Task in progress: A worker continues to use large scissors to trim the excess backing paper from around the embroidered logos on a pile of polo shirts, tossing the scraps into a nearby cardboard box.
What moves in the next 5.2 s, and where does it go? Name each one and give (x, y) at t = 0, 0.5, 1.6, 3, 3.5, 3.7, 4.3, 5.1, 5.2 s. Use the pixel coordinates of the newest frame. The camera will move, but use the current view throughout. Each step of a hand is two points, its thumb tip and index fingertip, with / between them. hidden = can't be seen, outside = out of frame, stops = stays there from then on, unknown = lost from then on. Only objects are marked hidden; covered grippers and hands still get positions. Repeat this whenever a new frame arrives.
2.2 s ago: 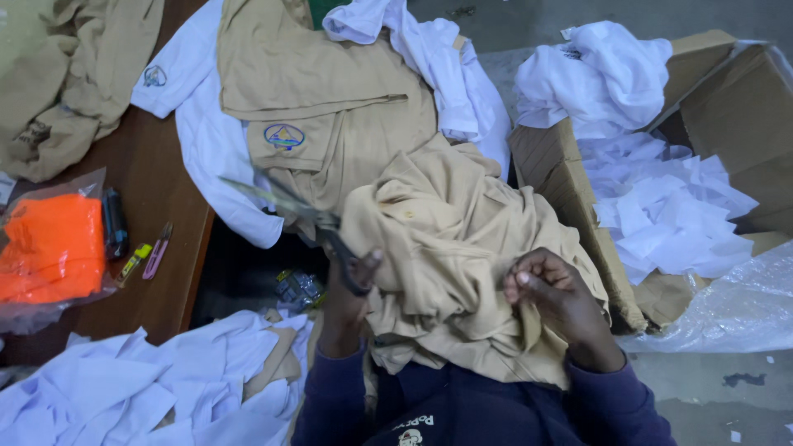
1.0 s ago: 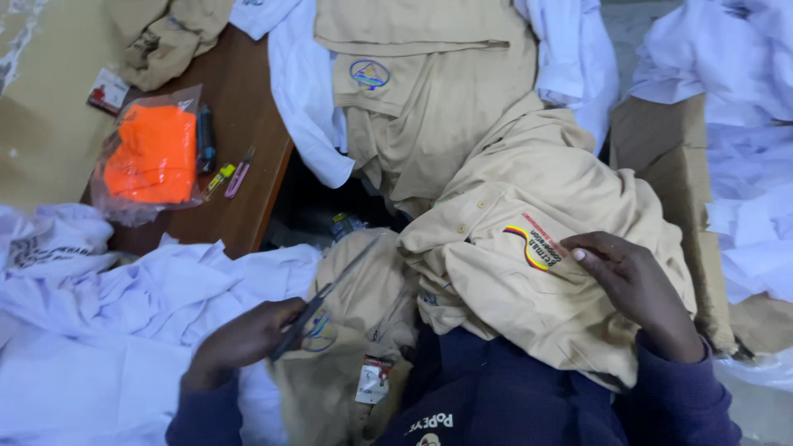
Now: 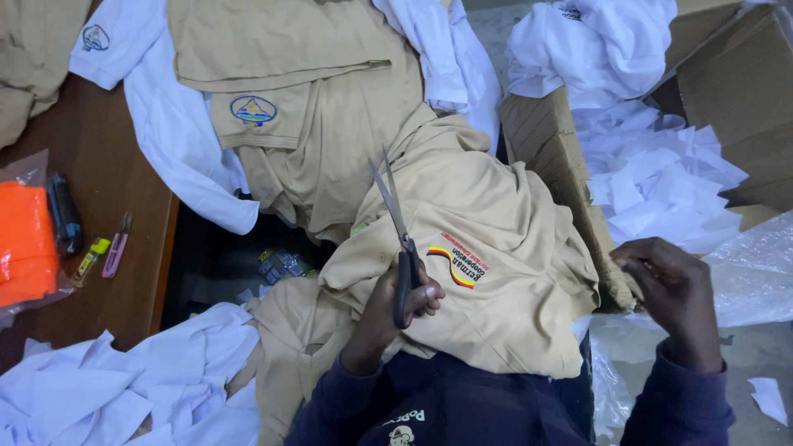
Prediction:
large black-handled scissors: (405, 245) (377, 247) (390, 226) (462, 265) (388, 230) (424, 256) (366, 255) (325, 219) (327, 204)
beige polo shirt with German cooperation logo: (471, 254) (474, 251) (455, 259) (459, 256) (471, 262) (471, 267) (483, 275) (483, 268) (485, 266)
large white backing paper sheet: hidden hidden hidden hidden (465, 306) (498, 232) (456, 218) (423, 226) (423, 225)
left hand: (436, 290)/(424, 284) (410, 286)/(396, 279) (421, 256)/(400, 248) (472, 317)/(455, 295) (428, 259)/(418, 247) (463, 280)/(454, 266) (439, 273)/(408, 254) (396, 248)/(379, 233) (388, 235)/(374, 221)
right hand: (617, 260)/(613, 257) (691, 198)/(700, 194) (501, 320)/(475, 303) (532, 258)/(497, 238) (519, 273)/(484, 270) (541, 235)/(503, 218) (491, 287)/(479, 230) (438, 294)/(447, 242) (456, 294)/(477, 214)

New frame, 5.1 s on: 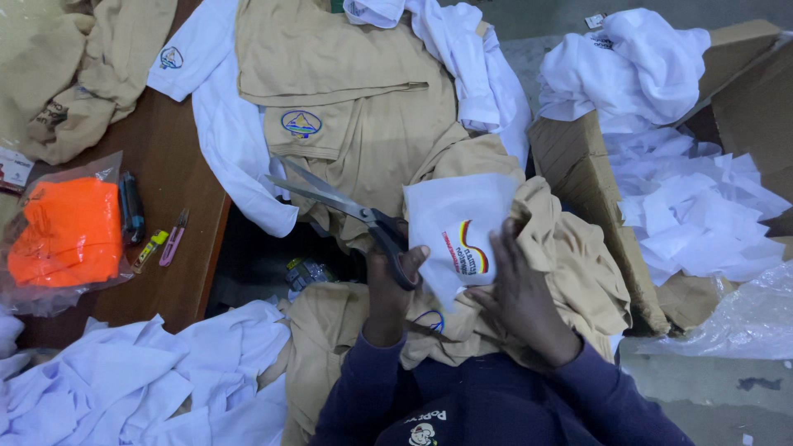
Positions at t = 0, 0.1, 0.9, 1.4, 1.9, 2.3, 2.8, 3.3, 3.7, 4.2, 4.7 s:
large black-handled scissors: (368, 217) (369, 206) (404, 225) (416, 243) (493, 260) (463, 235) (437, 175) (440, 371) (484, 330) (501, 309) (515, 294)
beige polo shirt with German cooperation logo: (514, 273) (515, 273) (492, 280) (498, 268) (486, 269) (499, 264) (498, 269) (496, 265) (490, 268) (487, 260) (484, 258)
large white backing paper sheet: (458, 229) (457, 231) (481, 240) (498, 262) (522, 237) (505, 243) (517, 248) (562, 229) (572, 246) (574, 249) (583, 252)
left hand: (432, 248)/(416, 233) (423, 237)/(410, 224) (449, 265)/(441, 253) (456, 283)/(443, 269) (502, 304)/(492, 279) (501, 285)/(492, 269) (490, 243)/(479, 224) (427, 409)/(421, 394) (471, 382)/(472, 366) (493, 364)/(493, 355) (508, 333)/(493, 321)
right hand: (468, 297)/(481, 246) (486, 300)/(510, 224) (522, 270)/(523, 257) (525, 279)/(539, 276) (502, 311)/(494, 291) (477, 307)/(489, 281) (505, 299)/(501, 294) (560, 272)/(546, 258) (554, 292)/(538, 286) (549, 302)/(533, 297) (549, 301)/(531, 292)

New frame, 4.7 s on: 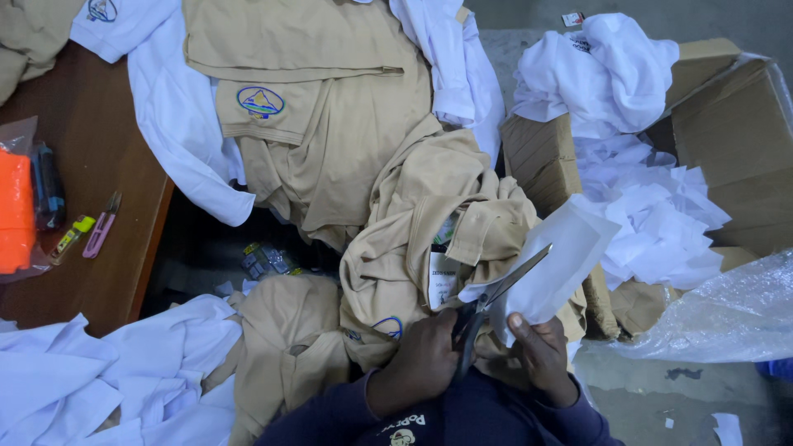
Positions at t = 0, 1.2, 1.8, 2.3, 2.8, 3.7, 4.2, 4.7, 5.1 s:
large black-handled scissors: (481, 304) (420, 311) (401, 336) (432, 320) (452, 316) (479, 269) (444, 222) (446, 316) (441, 269)
beige polo shirt with German cooperation logo: (452, 266) (472, 263) (469, 264) (467, 261) (474, 254) (480, 273) (491, 279) (480, 283) (476, 302)
large white backing paper sheet: (551, 266) (521, 305) (561, 314) (530, 323) (525, 330) (678, 232) (678, 232) (678, 232) hidden
narrow white backing paper scrap: hidden hidden hidden hidden hidden (520, 287) (495, 296) (472, 299) (468, 264)
left hand: (472, 344)/(457, 331) (380, 309)/(365, 305) (371, 359)/(367, 344) (412, 340)/(394, 330) (408, 344)/(405, 330) (480, 316)/(474, 308) (464, 267)/(460, 255) (445, 372)/(444, 364) (483, 318)/(473, 301)
right hand: (515, 315)/(498, 304) (564, 325)/(519, 276) (539, 317)/(549, 287) (510, 332)/(521, 307) (498, 333)/(508, 305) (634, 237)/(718, 228) (537, 284)/(531, 278) (522, 301)/(526, 304) (518, 277)/(516, 272)

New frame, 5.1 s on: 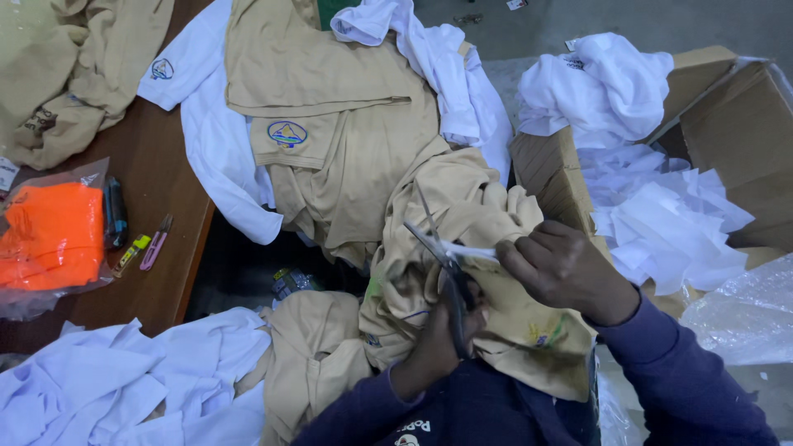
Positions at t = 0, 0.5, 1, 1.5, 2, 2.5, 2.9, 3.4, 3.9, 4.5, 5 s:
large black-handled scissors: (447, 261) (449, 200) (453, 344) (444, 329) (458, 293) (434, 300) (437, 312) (418, 312) (427, 309) (424, 256) (452, 315)
beige polo shirt with German cooperation logo: (477, 285) (492, 260) (474, 266) (474, 264) (472, 252) (472, 254) (472, 256) (470, 256) (468, 254) (484, 259) (480, 255)
narrow white backing paper scrap: (468, 251) (465, 248) (499, 229) (497, 237) (492, 255) (487, 270) (480, 286) (460, 297) (453, 302) (582, 251) (533, 310)
left hand: (488, 306)/(477, 290) (441, 228)/(433, 208) (431, 386)/(426, 377) (436, 376)/(433, 367) (450, 340)/(439, 328) (414, 335)/(404, 319) (408, 350)/(405, 341) (393, 345)/(388, 338) (404, 339)/(404, 343) (417, 302)/(410, 293) (432, 343)/(421, 324)
right hand: (509, 254)/(507, 251) (480, 263)/(485, 278) (519, 256)/(508, 255) (508, 267)/(501, 278) (493, 291)/(479, 284) (499, 281)/(486, 283) (480, 301)/(478, 289) (470, 298)/(461, 299) (458, 310)/(469, 323) (603, 254)/(597, 250) (514, 259)/(477, 281)

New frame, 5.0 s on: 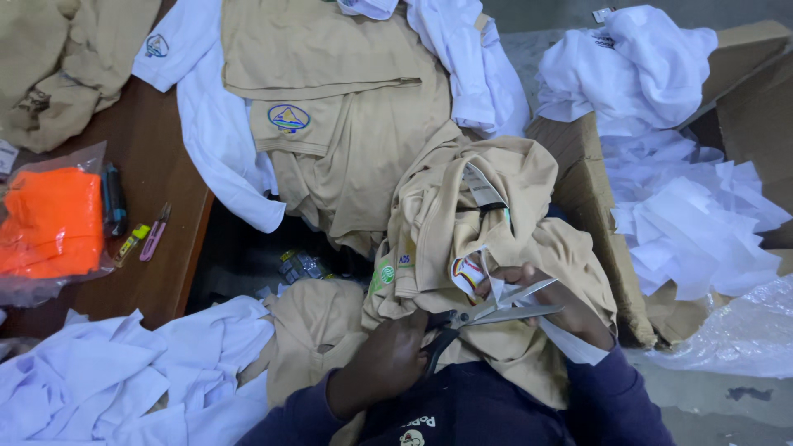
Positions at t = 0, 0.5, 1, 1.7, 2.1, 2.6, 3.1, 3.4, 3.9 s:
large black-handled scissors: (458, 321) (429, 329) (410, 323) (462, 293) (448, 261) (424, 255) (399, 220) (416, 234) (419, 267)
beige polo shirt with German cooperation logo: (489, 260) (483, 260) (494, 258) (498, 254) (492, 257) (494, 267) (485, 262) (492, 261) (474, 264)
narrow white backing paper scrap: (545, 322) (524, 288) (542, 309) (526, 310) (545, 313) hidden hidden hidden hidden
left hand: (436, 349)/(426, 329) (405, 356)/(395, 352) (384, 362)/(380, 359) (434, 324)/(427, 319) (437, 314)/(429, 307) (430, 300)/(421, 299) (421, 254)/(410, 247) (442, 279)/(420, 254) (436, 292)/(426, 272)
right hand: (526, 267)/(485, 285) (508, 279)/(500, 259) (514, 296)/(506, 253) (503, 295)/(508, 277) (526, 293)/(512, 253) (663, 236)/(691, 231) (512, 231)/(516, 201) (459, 284)/(452, 273) (453, 305)/(453, 312)

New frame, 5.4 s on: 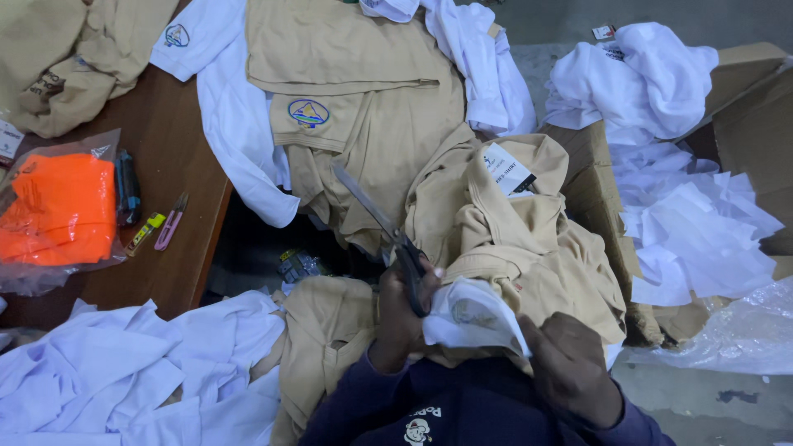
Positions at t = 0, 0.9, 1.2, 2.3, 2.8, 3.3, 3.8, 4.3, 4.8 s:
large black-handled scissors: (400, 240) (435, 241) (425, 236) (448, 331) (457, 320) (463, 303) (437, 269) (441, 204) (441, 256)
beige polo shirt with German cooperation logo: (508, 254) (502, 258) (503, 256) (493, 258) (491, 256) (495, 253) (510, 250) (535, 265) (513, 247)
small white backing paper scrap: (477, 318) (513, 279) (515, 281) (506, 260) (503, 276) (505, 280) (494, 282) (727, 273) hidden
left hand: (447, 270)/(436, 273) (472, 273)/(472, 278) (466, 273)/(459, 275) (437, 375)/(431, 372) (451, 362)/(448, 354) (466, 344)/(456, 324) (445, 302)/(433, 299) (470, 246)/(454, 242) (495, 287)/(488, 260)
right hand: (526, 334)/(517, 312) (456, 326)/(490, 298) (503, 296)/(509, 326) (507, 278)/(497, 284) (498, 303)/(496, 317) (496, 308)/(495, 320) (511, 297)/(497, 285) (715, 223)/(747, 239) (547, 260)/(547, 281)

